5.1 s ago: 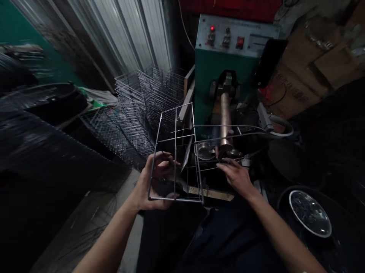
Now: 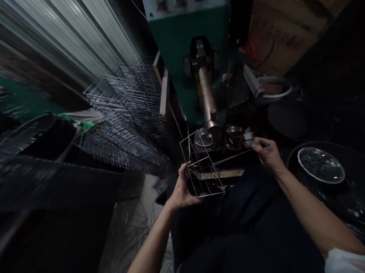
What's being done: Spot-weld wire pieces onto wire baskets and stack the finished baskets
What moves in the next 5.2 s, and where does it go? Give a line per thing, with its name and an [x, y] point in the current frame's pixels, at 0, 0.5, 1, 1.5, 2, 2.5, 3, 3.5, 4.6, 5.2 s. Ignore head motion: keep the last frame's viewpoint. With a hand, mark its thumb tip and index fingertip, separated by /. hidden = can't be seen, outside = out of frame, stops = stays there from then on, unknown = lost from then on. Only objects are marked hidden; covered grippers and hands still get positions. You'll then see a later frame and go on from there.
rectangular wire basket: [201, 165] [205, 157] [206, 152] [207, 152] [208, 151] [206, 149] [203, 147] [203, 146] [210, 162] [210, 160]
long U-shaped wire: [227, 155] [222, 149] [223, 143] [223, 141] [223, 141] [226, 140] [234, 141] [234, 143] hidden hidden
long U-shaped wire: hidden hidden hidden hidden hidden hidden hidden [350, 222] [225, 151] [223, 148]
left hand: [205, 196]/[188, 163] [207, 183]/[194, 154] [206, 178]/[194, 150] [206, 175]/[195, 147] [207, 173]/[196, 144] [207, 171]/[196, 143] [209, 169]/[195, 143] [209, 167]/[199, 144] [209, 187]/[198, 158] [208, 183]/[198, 155]
right hand: [250, 144]/[258, 151] [241, 137]/[248, 143] [240, 134]/[246, 138] [239, 131]/[244, 136] [240, 130]/[247, 135] [243, 130]/[247, 133] [338, 196]/[339, 199] [355, 228]/[350, 228] [234, 139]/[245, 144] [233, 136]/[242, 141]

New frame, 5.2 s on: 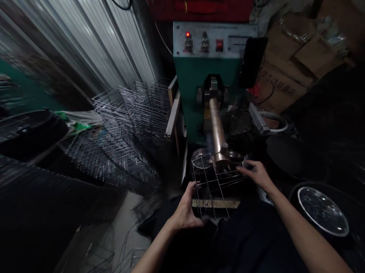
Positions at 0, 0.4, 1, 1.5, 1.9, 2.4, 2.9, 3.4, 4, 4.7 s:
rectangular wire basket: [210, 190] [211, 188] [212, 188] [203, 234] [204, 216] [212, 204] [211, 193] [211, 190] [211, 188] [210, 185]
long U-shaped wire: [225, 178] [226, 177] [228, 176] [235, 195] [236, 204] [230, 186] [228, 175] [228, 173] [233, 177] [225, 172]
left hand: [205, 220]/[198, 182] [204, 219]/[198, 181] [205, 215]/[200, 179] [171, 230]/[179, 191] [201, 254]/[193, 207] [211, 233]/[199, 197] [208, 216]/[199, 186] [207, 213]/[200, 184] [209, 218]/[202, 187] [207, 206]/[200, 178]
right hand: [237, 167]/[245, 173] [237, 166]/[246, 172] [237, 165]/[245, 171] [258, 199]/[253, 192] [255, 209]/[253, 204] [243, 175]/[247, 179] [238, 166]/[244, 171] [238, 165]/[244, 170] [247, 170]/[249, 175] [234, 164]/[241, 168]

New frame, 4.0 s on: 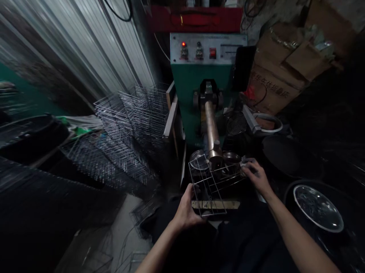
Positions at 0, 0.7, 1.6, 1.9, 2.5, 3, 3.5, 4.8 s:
rectangular wire basket: [208, 187] [207, 184] [211, 214] outside outside outside outside outside
long U-shaped wire: [228, 176] [221, 171] [228, 170] hidden hidden hidden hidden hidden
left hand: [206, 215]/[198, 186] [204, 205]/[197, 177] [205, 229]/[194, 206] unknown
right hand: [241, 169]/[244, 174] [229, 163]/[236, 167] [256, 179]/[254, 170] [261, 191]/[253, 182] [232, 186]/[227, 180] [232, 179]/[229, 177] [230, 176]/[226, 175] [228, 175]/[225, 176]

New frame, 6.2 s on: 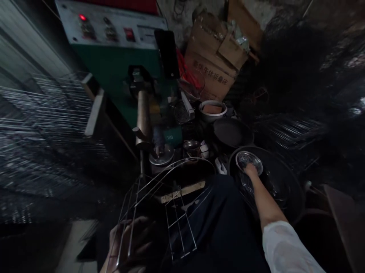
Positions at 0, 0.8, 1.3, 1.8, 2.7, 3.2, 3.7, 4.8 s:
rectangular wire basket: [154, 220] [148, 194] [138, 192] [132, 189] [127, 182] [131, 180] [121, 199] [94, 182]
left hand: [151, 264]/[137, 220] [146, 225]/[134, 197] [138, 222]/[126, 197] [135, 214]/[121, 194] [130, 209]/[116, 188] [129, 208]/[116, 183] [118, 236]/[100, 204] [71, 233]/[34, 188]
right hand: [241, 161]/[243, 164] [179, 169]/[175, 170] [172, 170]/[163, 170] [163, 166]/[155, 165] [162, 158]/[160, 159] [232, 148]/[234, 152] unknown

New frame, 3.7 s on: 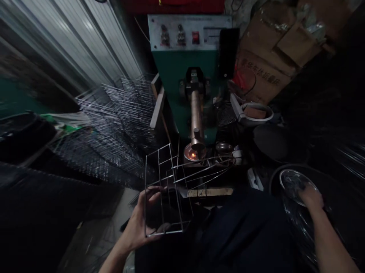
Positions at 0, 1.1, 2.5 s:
rectangular wire basket: [170, 188] [157, 169] [151, 146]
left hand: [166, 221]/[157, 188] [146, 212]/[130, 169] [145, 184]/[128, 147]

